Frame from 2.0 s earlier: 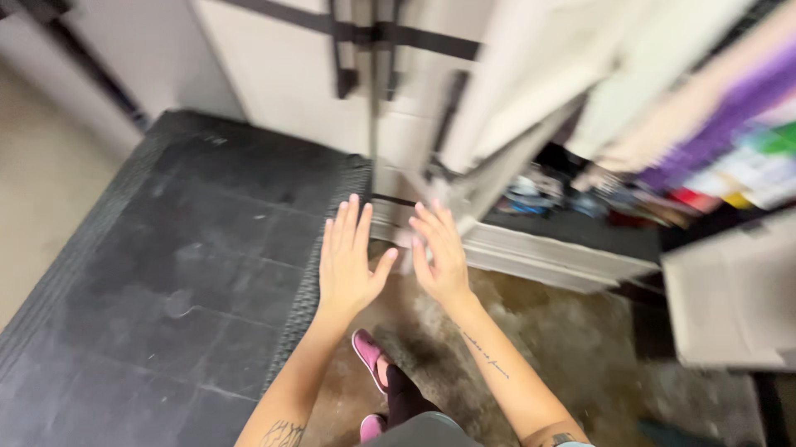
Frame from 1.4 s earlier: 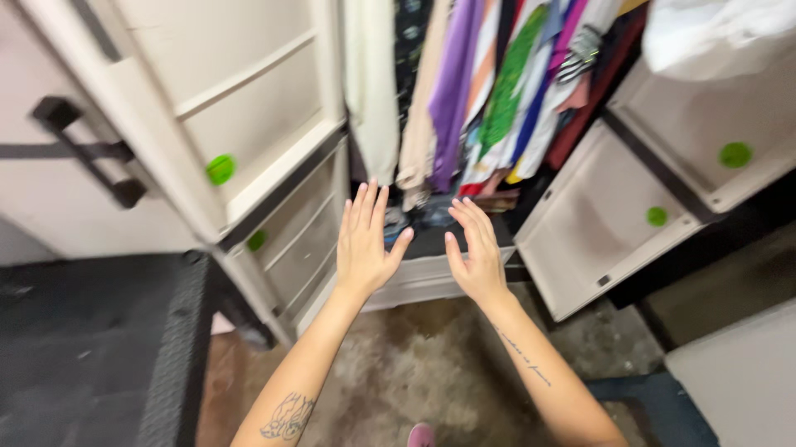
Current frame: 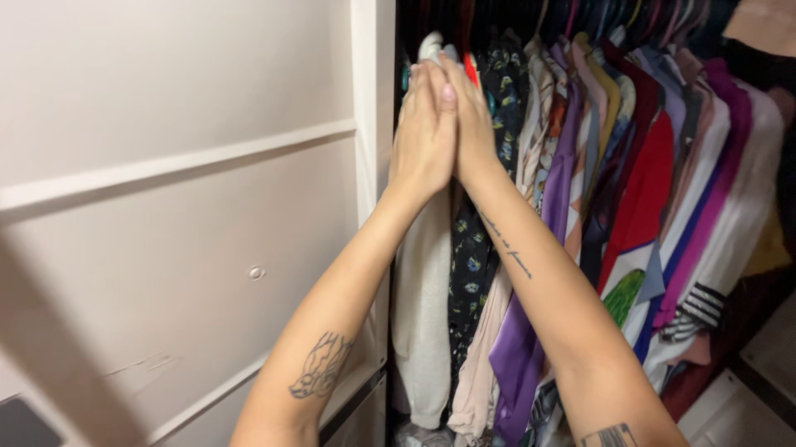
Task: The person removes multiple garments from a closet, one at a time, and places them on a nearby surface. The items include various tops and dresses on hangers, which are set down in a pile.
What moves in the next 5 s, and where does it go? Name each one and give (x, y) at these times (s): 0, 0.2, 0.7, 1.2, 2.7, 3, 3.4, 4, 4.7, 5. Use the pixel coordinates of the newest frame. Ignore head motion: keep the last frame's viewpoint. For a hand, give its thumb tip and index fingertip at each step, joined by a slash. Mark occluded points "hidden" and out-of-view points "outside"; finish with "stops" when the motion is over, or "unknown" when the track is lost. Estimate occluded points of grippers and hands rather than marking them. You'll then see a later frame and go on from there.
gray knit vest on teal hanger: hidden hidden (396, 313) (401, 326) outside outside outside outside outside outside
cream turtleneck sweater on pink hanger: (423, 286) (437, 259) (476, 235) (458, 227) (364, 275) stops
left hand: (447, 89)/(421, 62) (432, 99)/(415, 70) (412, 55)/(384, 46) (416, 41)/(412, 38) outside unknown
right hand: (426, 98)/(426, 62) (461, 101)/(467, 60) (481, 96)/(486, 47) (462, 96)/(471, 47) outside outside outside outside outside outside

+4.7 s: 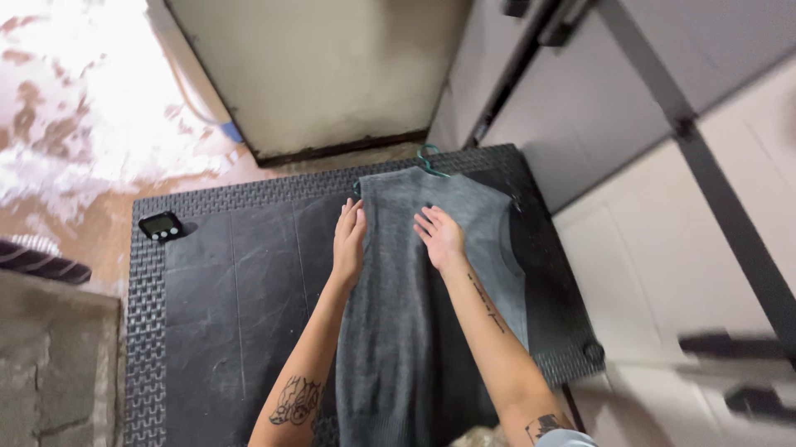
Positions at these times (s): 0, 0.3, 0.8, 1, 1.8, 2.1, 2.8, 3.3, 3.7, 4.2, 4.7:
left hand: (360, 213)/(362, 201) (400, 262)/(414, 241) outside outside unknown
right hand: (435, 212)/(432, 206) (492, 267)/(486, 250) outside outside unknown

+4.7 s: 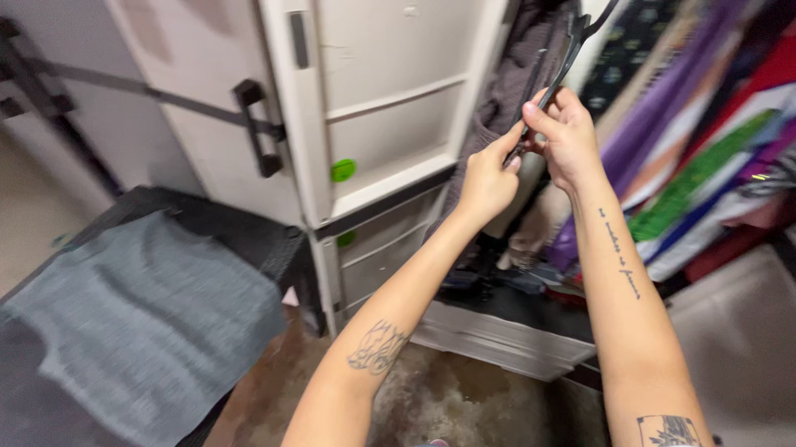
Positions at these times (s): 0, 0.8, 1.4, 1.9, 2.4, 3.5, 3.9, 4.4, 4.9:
brown ribbed sweater on black hanger: (498, 149) (461, 153) (486, 185) (433, 242) (182, 323) (116, 291) (151, 322) (108, 301) (108, 301)
left hand: (517, 161)/(521, 120) (436, 139)/(437, 114) (457, 188)/(465, 167) (365, 228)/(364, 211) (9, 385)/outside outside (7, 297)/outside (2, 299)/outside (71, 252)/(72, 248)
right hand: (529, 110)/(538, 109) (565, 37)/(556, 9) (604, 105)/(608, 98) (522, 118)/(519, 102) (230, 187)/(202, 161) (115, 170)/(94, 148) (150, 225)/(145, 202) (129, 235)/(125, 213) (192, 232)/(189, 205)

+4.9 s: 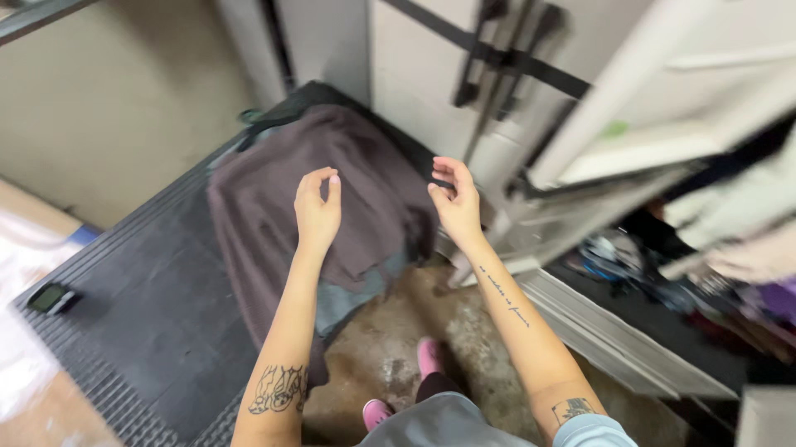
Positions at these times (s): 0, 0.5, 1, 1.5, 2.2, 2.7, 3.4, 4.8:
black white-trimmed sweater on red hanger: outside outside outside outside outside outside outside (389, 303)
left hand: (334, 179)/(332, 173) (652, 209)/(651, 218) outside outside outside outside outside (302, 264)/(283, 247)
right hand: (430, 188)/(437, 161) (727, 238)/(749, 215) outside outside outside outside outside (469, 168)/(485, 159)

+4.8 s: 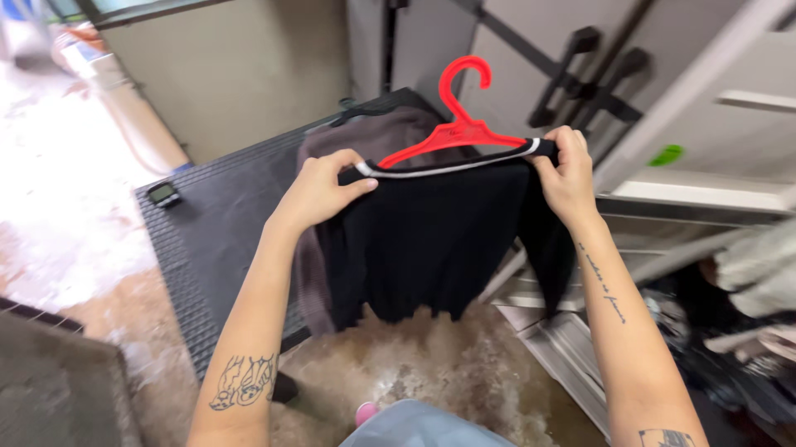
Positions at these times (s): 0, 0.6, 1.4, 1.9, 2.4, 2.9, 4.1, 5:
black white-trimmed sweater on red hanger: (429, 230) (349, 169) (371, 171) stops
cream turtleneck sweater on pink hanger: (752, 267) (752, 267) (752, 267) (752, 267) (752, 267) (752, 267) (752, 267) outside
left hand: (371, 184)/(361, 169) (273, 136)/(269, 143) (295, 139)/(286, 140) (289, 149)/(287, 150) (293, 167)/(293, 162) (471, 188)/(475, 187) outside outside
right hand: (530, 152)/(546, 147) (421, 80)/(436, 71) (389, 107)/(391, 90) (369, 124)/(372, 113) (383, 159)/(389, 143) (559, 221)/(559, 211) outside outside

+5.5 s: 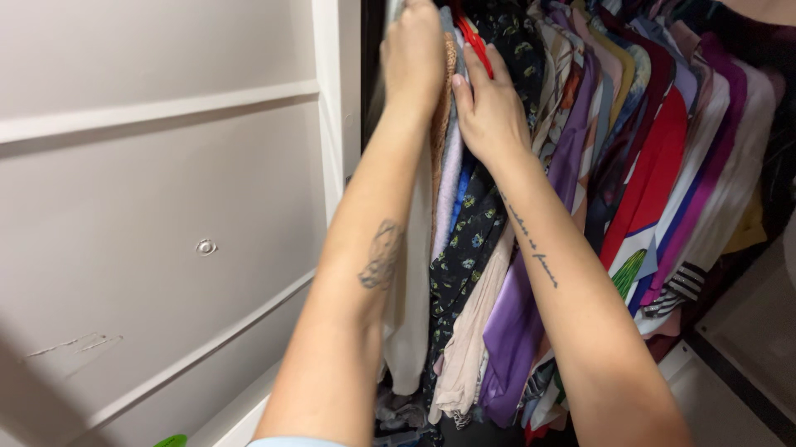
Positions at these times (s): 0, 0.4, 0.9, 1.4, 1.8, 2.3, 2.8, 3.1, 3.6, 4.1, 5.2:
cream turtleneck sweater on pink hanger: (410, 273) (406, 274) (359, 282) (237, 404) outside outside outside outside outside outside outside
left hand: (423, 20)/(420, 14) (426, 61)/(420, 67) (319, 203)/(319, 195) outside outside unknown
right hand: (459, 78)/(470, 44) (453, 90)/(460, 55) (408, 169)/(424, 119) (271, 280)/(276, 262) outside outside outside outside outside outside outside

